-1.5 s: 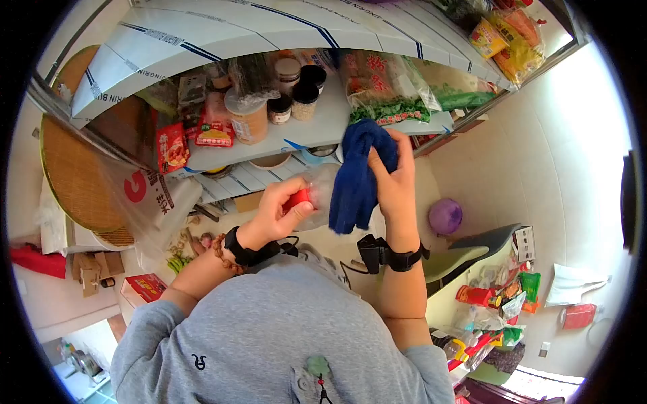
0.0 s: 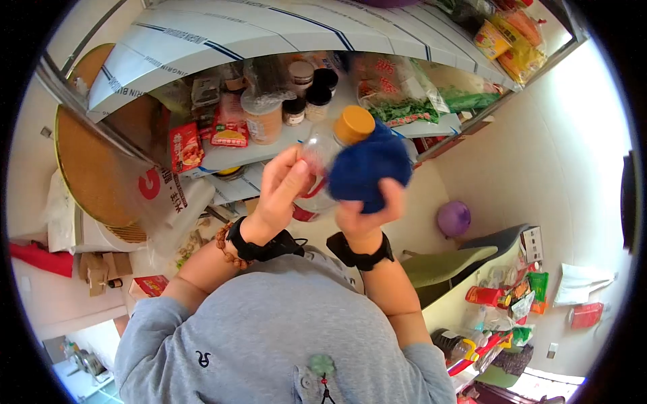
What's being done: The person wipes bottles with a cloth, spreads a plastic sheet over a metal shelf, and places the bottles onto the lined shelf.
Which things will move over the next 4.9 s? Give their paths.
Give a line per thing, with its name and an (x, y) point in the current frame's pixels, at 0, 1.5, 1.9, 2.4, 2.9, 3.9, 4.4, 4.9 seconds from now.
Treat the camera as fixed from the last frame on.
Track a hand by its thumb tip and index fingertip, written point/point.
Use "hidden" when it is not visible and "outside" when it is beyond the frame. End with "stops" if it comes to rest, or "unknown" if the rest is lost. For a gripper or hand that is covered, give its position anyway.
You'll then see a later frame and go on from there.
clear bottle with yellow cap and red handle: (323, 162) (306, 124) (319, 143) (334, 160) (333, 136) (383, 202) (347, 135) (349, 139)
dark blue cloth: (370, 168) (326, 181) (354, 156) (359, 218) (340, 201) (299, 220) (395, 158) (382, 153)
left hand: (301, 162)/(313, 172) (285, 118)/(292, 128) (283, 131)/(285, 148) (297, 135)/(301, 156) (304, 123)/(313, 140) (340, 228)/(391, 165) (350, 156)/(344, 116) (357, 166)/(346, 126)
right hand: (344, 195)/(377, 173) (315, 200)/(309, 192) (372, 130)/(373, 101) (357, 169)/(339, 160) (361, 182)/(367, 152) (383, 176)/(363, 165) (399, 154)/(407, 118) (358, 185)/(385, 150)

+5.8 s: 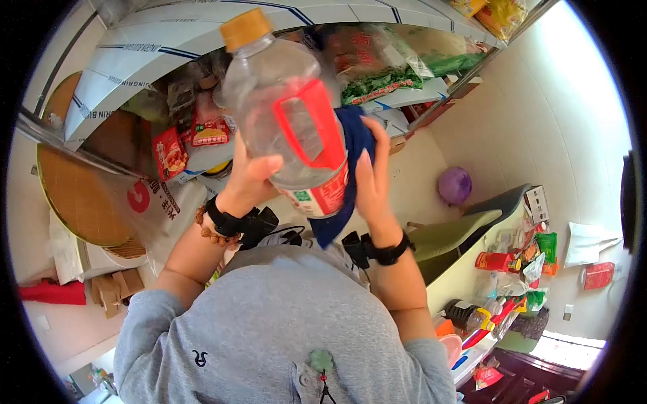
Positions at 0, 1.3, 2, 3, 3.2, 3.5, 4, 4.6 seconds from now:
clear bottle with yellow cap and red handle: (288, 126) (167, 140) (147, 158) (129, 210) (123, 197) (156, 49) outside outside
dark blue cloth: (352, 167) outside hidden outside stops
purple basket with pink bags: hidden outside outside (86, 41) stops
left hand: (282, 157)/(285, 91) (170, 177)/(149, 128) (160, 193)/(132, 140) (148, 239)/(113, 196) (139, 234)/(111, 182) (148, 107)/(140, 29) unknown
right hand: (354, 153)/(361, 122) outside outside (89, 48)/(121, 30) (101, 56)/(112, 54) (219, 165)/(185, 24) outside outside

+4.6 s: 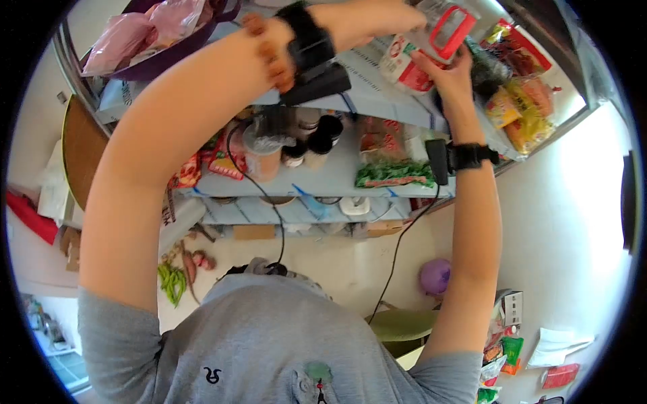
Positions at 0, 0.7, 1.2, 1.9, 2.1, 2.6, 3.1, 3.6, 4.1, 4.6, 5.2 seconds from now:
purple basket with pink bags: (157, 35) (157, 35) (157, 35) (157, 35) (157, 35) (157, 35) (158, 19) outside (202, 3) (142, 24) (137, 32)
clear bag of black straws: (271, 123) (273, 125) (284, 139) (253, 174) (224, 167) outside outside outside outside outside outside
left hand: (416, 29)/(424, 12) (262, 136)/(252, 121) (262, 143)/(255, 125) (265, 186)/(264, 167) (230, 193)/(235, 164) (103, 32)/(118, 7) (153, 70)/(163, 50) (300, 47)/(314, 34) (215, 51)/(223, 40) (138, 69)/(150, 54) (135, 74)/(138, 59)
right hand: (415, 57)/(450, 41) (286, 123)/(288, 121) (302, 149)/(301, 138) (286, 197)/(277, 175) (264, 198)/(250, 174) (150, 16)/outside outside outside outside outside (177, 6)/outside

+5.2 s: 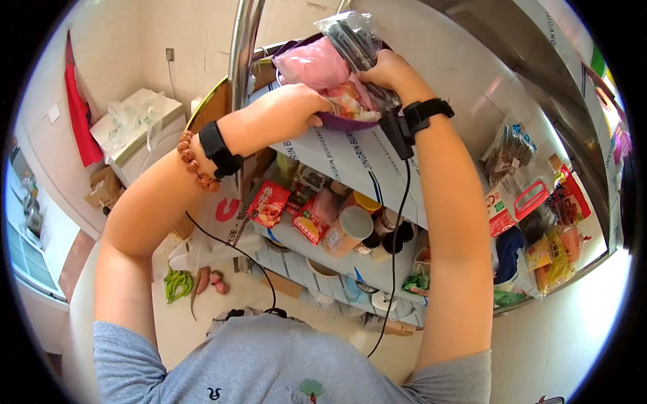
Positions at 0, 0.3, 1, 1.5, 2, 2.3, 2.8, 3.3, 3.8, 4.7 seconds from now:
purple basket with pink bags: (330, 83) (338, 86) (346, 122) (346, 122) (346, 122) (346, 122) (346, 122) (346, 122) (346, 122) (356, 84)
clear bag of black straws: (356, 53) (365, 63) hidden hidden hidden hidden hidden hidden hidden (371, 63)
white and pink packet: (325, 206) (325, 206) (325, 206) (326, 203) (325, 201) (325, 202) (313, 214) (263, 223) (274, 233) (462, 139)
left hand: (315, 123)/(322, 111) (318, 122)/(328, 106) (315, 212)/(317, 201) (328, 212)/(316, 209) (326, 210)/(318, 208) (327, 209)/(325, 208) (298, 220)/(298, 218) (252, 236)/(251, 230) (260, 250)/(257, 240) (359, 148)/(379, 129)
right hand: (360, 78)/(375, 67) (357, 80)/(372, 72) (383, 218)/(392, 200) (356, 261)/(360, 254) (344, 253)/(348, 245) (348, 250)/(363, 237) (333, 264)/(338, 244) (305, 253)/(306, 236) (300, 248)/(309, 233) (479, 150)/(475, 142)

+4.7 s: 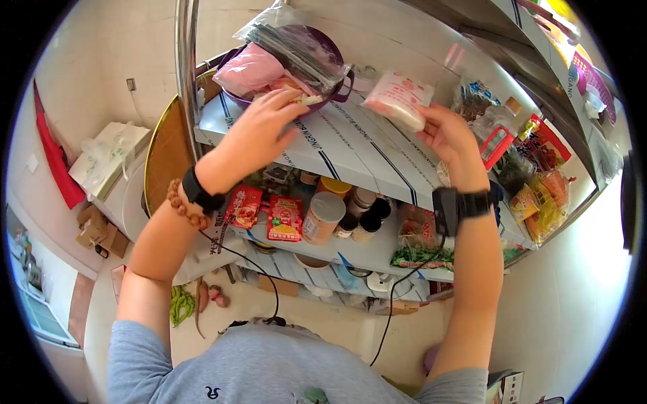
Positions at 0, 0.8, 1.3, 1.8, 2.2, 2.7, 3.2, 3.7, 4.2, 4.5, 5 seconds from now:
clear bag of black straws: (293, 50) (293, 50) (301, 58) (297, 30) (316, 44) (334, 54) (340, 19) (364, 45) (354, 60) stops
white and pink packet: (398, 99) (347, 109) stops
left hand: (296, 129)/(310, 107) (288, 111)/(300, 98) (276, 58)/(280, 39) (274, 18)/outside (270, 9)/(273, 10) (283, 20)/(296, 15) outside (276, 108)/(287, 100) (272, 107)/(282, 98) stops
right hand: (422, 107)/(420, 102) (364, 86)/(374, 83) (300, 54)/(319, 52) (324, 23)/(329, 22) (359, 25)/(363, 29) (376, 52)/(367, 38) (380, 42)/(382, 25) (386, 55)/(387, 48) (370, 58)/(368, 57) (367, 57)/(369, 56) (356, 69)/(352, 60)

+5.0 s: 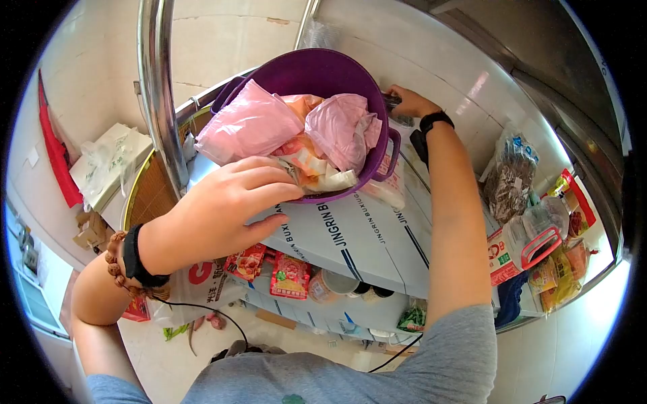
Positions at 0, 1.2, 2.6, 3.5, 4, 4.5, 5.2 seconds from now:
clear bottle with yellow cap and red handle: (524, 242) (524, 242) (524, 242) (537, 234) (493, 164) (513, 182) (543, 232)
purple basket with pink bags: (301, 127) (288, 138) (305, 136) (321, 122) stops
left hand: (279, 207)/(300, 194) (263, 233)/(286, 214) (268, 211)/(292, 194) (518, 325)/(537, 267) (503, 186)/(495, 140) (512, 200)/(507, 168) (543, 269)/(543, 232)
right hand: (392, 111)/(388, 97) (367, 96)/(360, 100) (439, 177)/(443, 146) (552, 221)/(545, 214) (517, 146)/(512, 143) (541, 164)/(538, 163) (562, 219)/(562, 215)

